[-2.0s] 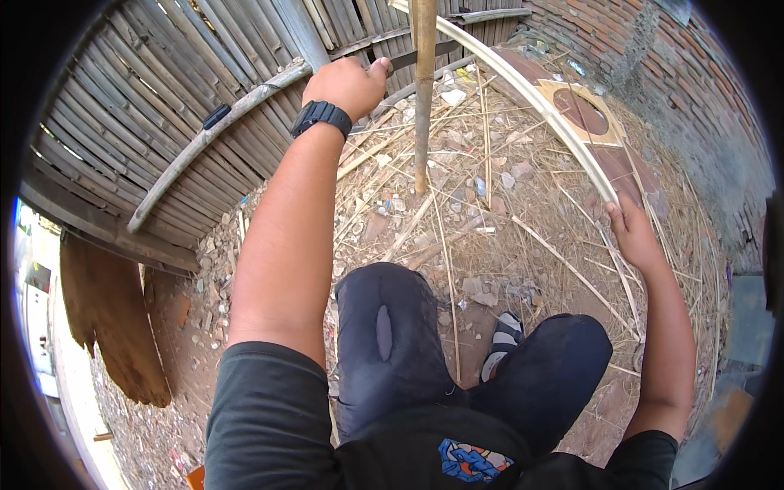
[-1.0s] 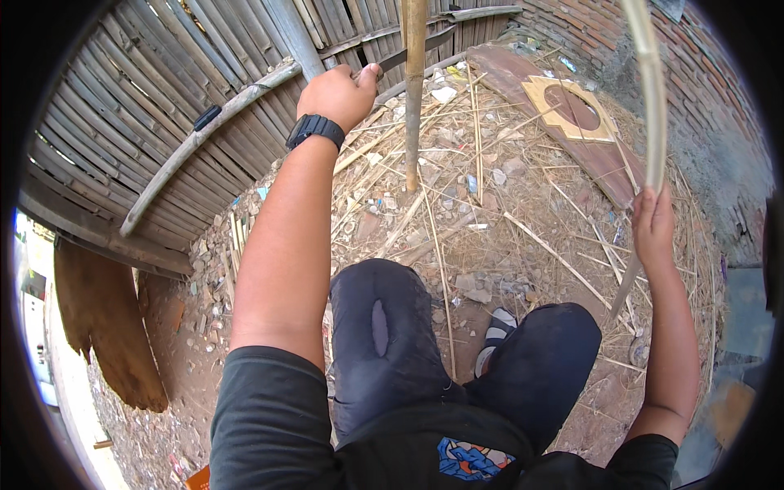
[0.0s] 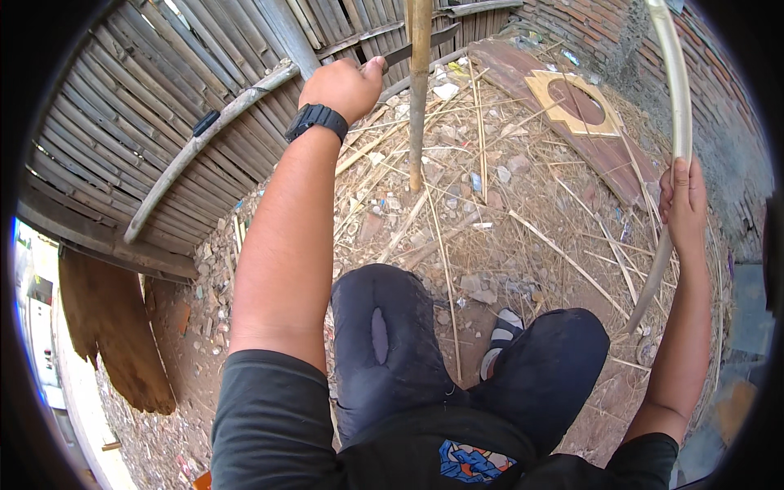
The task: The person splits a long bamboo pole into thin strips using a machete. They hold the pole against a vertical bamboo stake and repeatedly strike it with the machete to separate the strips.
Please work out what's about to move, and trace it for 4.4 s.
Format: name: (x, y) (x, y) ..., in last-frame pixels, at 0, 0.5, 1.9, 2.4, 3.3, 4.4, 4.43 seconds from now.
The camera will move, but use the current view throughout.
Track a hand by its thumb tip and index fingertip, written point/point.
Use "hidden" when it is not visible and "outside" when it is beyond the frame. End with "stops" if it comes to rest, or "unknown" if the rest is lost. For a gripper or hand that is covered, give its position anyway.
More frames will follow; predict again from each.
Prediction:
long pale bamboo slat: (681, 110) (654, 107) (702, 105) (686, 103) (586, 118) (564, 123) (573, 121)
right hand: (674, 160)/(661, 161) (658, 157)/(648, 159) (676, 161)/(668, 157) (681, 146)/(668, 152) (631, 226)/(632, 233) (629, 217)/(630, 219) (628, 217)/(628, 221)

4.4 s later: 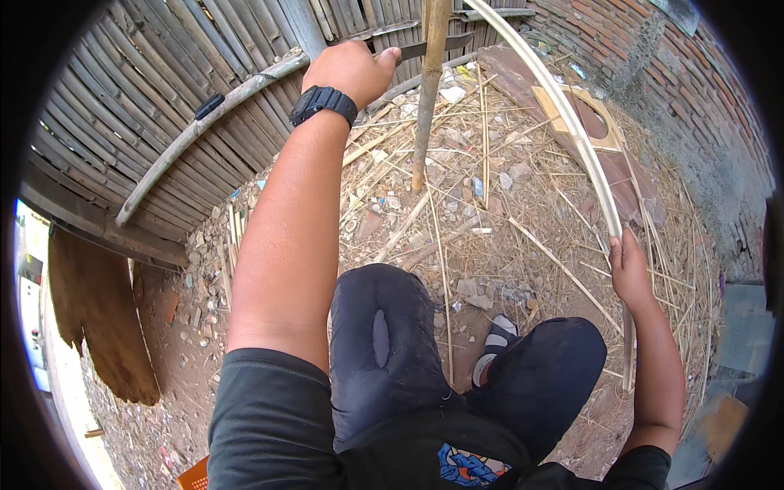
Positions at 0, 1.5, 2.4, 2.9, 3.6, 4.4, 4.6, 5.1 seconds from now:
long pale bamboo slat: (578, 132) (714, 129) (554, 136) (591, 130) (562, 137) (662, 136) (621, 134) (630, 134)
right hand: (627, 230)/(626, 234) (692, 170)/(680, 170) (597, 221)/(599, 222) (615, 204)/(614, 199) (601, 229)/(600, 222) (658, 199)/(649, 205) (625, 205)/(620, 209) (619, 197)/(614, 205)

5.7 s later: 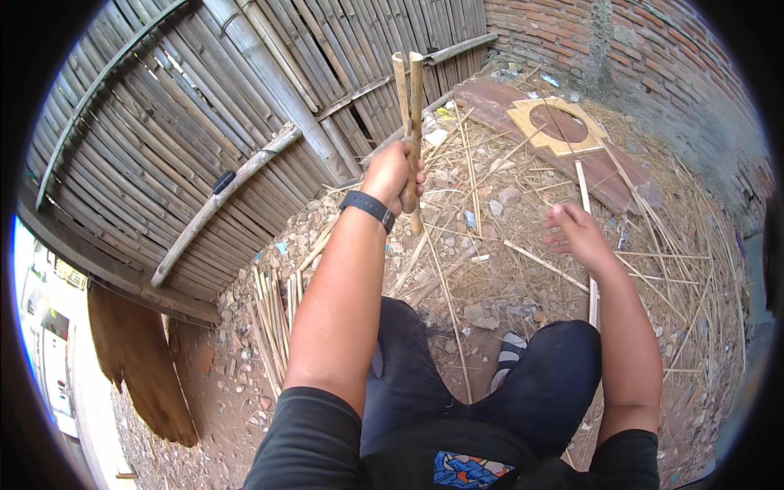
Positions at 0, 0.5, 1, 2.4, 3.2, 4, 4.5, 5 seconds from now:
machete with wooden handle: (390, 143) (533, 185) (572, 88) (579, 110) (608, 84) (574, 125) (581, 129) (598, 115)
thick bamboo pole with split end: (412, 141) (514, 172) (499, 140) (538, 128) (554, 140) (552, 135) (559, 142) (565, 130)
left hand: (405, 148)/(416, 156) (486, 187)/(468, 186) (359, 210)/(371, 211) (378, 211)/(401, 212) (365, 208)/(394, 209) stops
right hand: (556, 211)/(551, 217) (523, 198)/(517, 200) (594, 104)/(600, 127) (610, 131)/(611, 134) (623, 100)/(632, 121) (586, 147)/(599, 156) (596, 146)/(605, 160) (616, 134)/(623, 150)

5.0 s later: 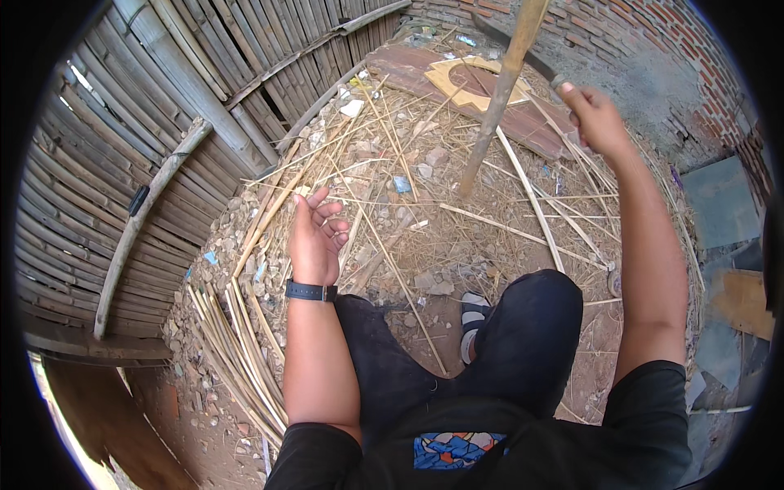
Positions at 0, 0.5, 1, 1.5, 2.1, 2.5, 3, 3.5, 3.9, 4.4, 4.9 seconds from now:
machete with wooden handle: (541, 67) (511, 80) (626, 46) (511, 66) (535, 73) (580, 53) (551, 82) (515, 91) (546, 70) (488, 110) (473, 129)
thick bamboo pole with split end: (506, 83) (487, 95) (487, 84) (477, 93) (509, 108) (524, 102) (528, 92) (505, 95) (522, 76) (474, 110) (470, 116)
left hand: (296, 196)/(326, 193) (300, 193)/(330, 190) (294, 196)/(327, 191) (294, 194)/(325, 190) (299, 193)/(329, 189) (287, 199)/(318, 193) (290, 195)/(321, 191) (291, 197)/(319, 193) (297, 192)/(325, 191) (337, 200)/(348, 203) (424, 205)/(421, 201)
right hand: (564, 86)/(568, 101) (523, 102)/(533, 112) (620, 22)/(610, 37) (529, 80)/(532, 94) (547, 97)/(557, 103) (592, 78)/(590, 87) (567, 105)/(569, 113) (530, 124)/(539, 131) (565, 102)/(565, 113) (500, 150)/(489, 149) (471, 170)/(461, 168)

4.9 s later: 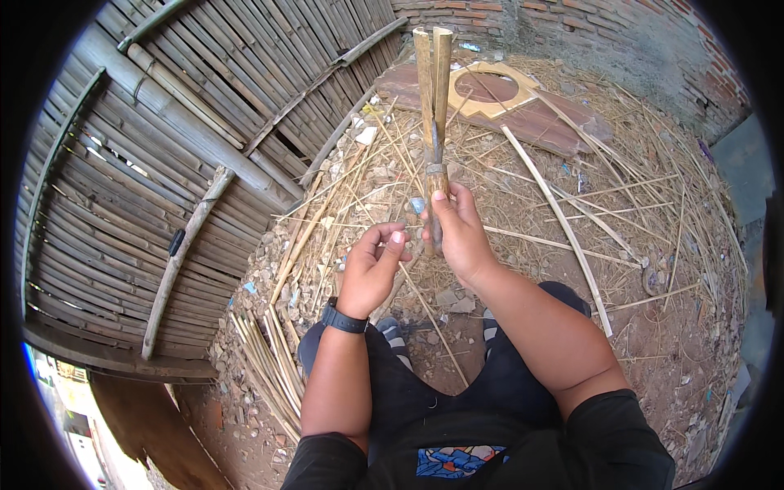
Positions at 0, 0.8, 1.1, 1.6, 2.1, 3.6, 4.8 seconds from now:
machete with wooden handle: (436, 149) (384, 166) (337, 176) (320, 171) (340, 153) (367, 143) (366, 144)
thick bamboo pole with split end: (431, 137) (396, 141) (360, 164) (351, 174) (365, 161) (389, 147) (388, 155)
long pale bamboo slat: (562, 220) (562, 220) (562, 220) (551, 205) (551, 209) (688, 106) (725, 98)
left hand: (396, 232)/(401, 227) (382, 198)/(398, 216) (332, 207)/(338, 225) (327, 215)/(319, 228) (343, 200)/(331, 216) (369, 172)/(345, 189) (366, 174)/(343, 189)
right hand: (436, 192)/(435, 189) (406, 245)/(407, 215) (547, 167)/(538, 165) (585, 293)/(595, 278) (587, 303)/(593, 288) (695, 297)/(691, 285) (731, 282)/(723, 271)

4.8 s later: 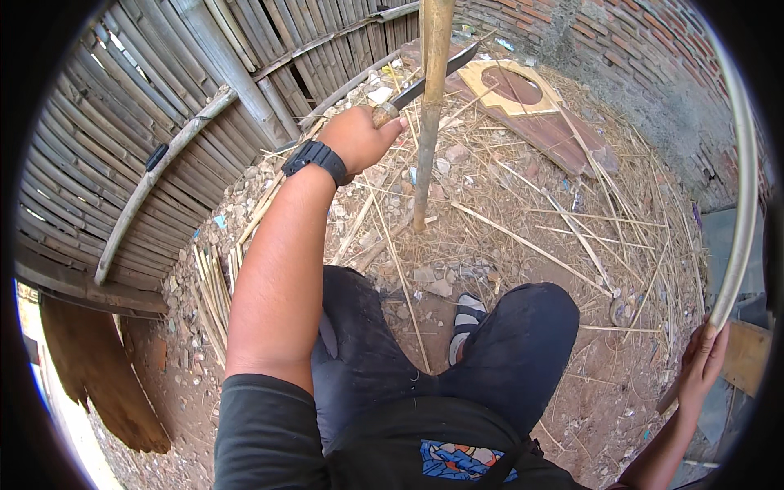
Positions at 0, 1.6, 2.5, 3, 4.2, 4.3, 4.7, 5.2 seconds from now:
long pale bamboo slat: (746, 184) (579, 163) (757, 282) (612, 151) (574, 163) (569, 167) (746, 287) (714, 163)
left hand: (403, 123)/(368, 133) (389, 134)/(357, 130) (398, 128)/(364, 125) (409, 127)/(376, 122) (400, 124)/(369, 117) (400, 123)/(369, 117) (388, 125)/(358, 120) (391, 126)/(361, 120)
right hand: (710, 328)/(704, 318) (640, 328)/(642, 327) (750, 298)/(744, 282) (657, 316)/(657, 310) (634, 310)/(634, 311) (625, 314)/(625, 315) (741, 288)/(734, 272) (706, 300)/(697, 292)

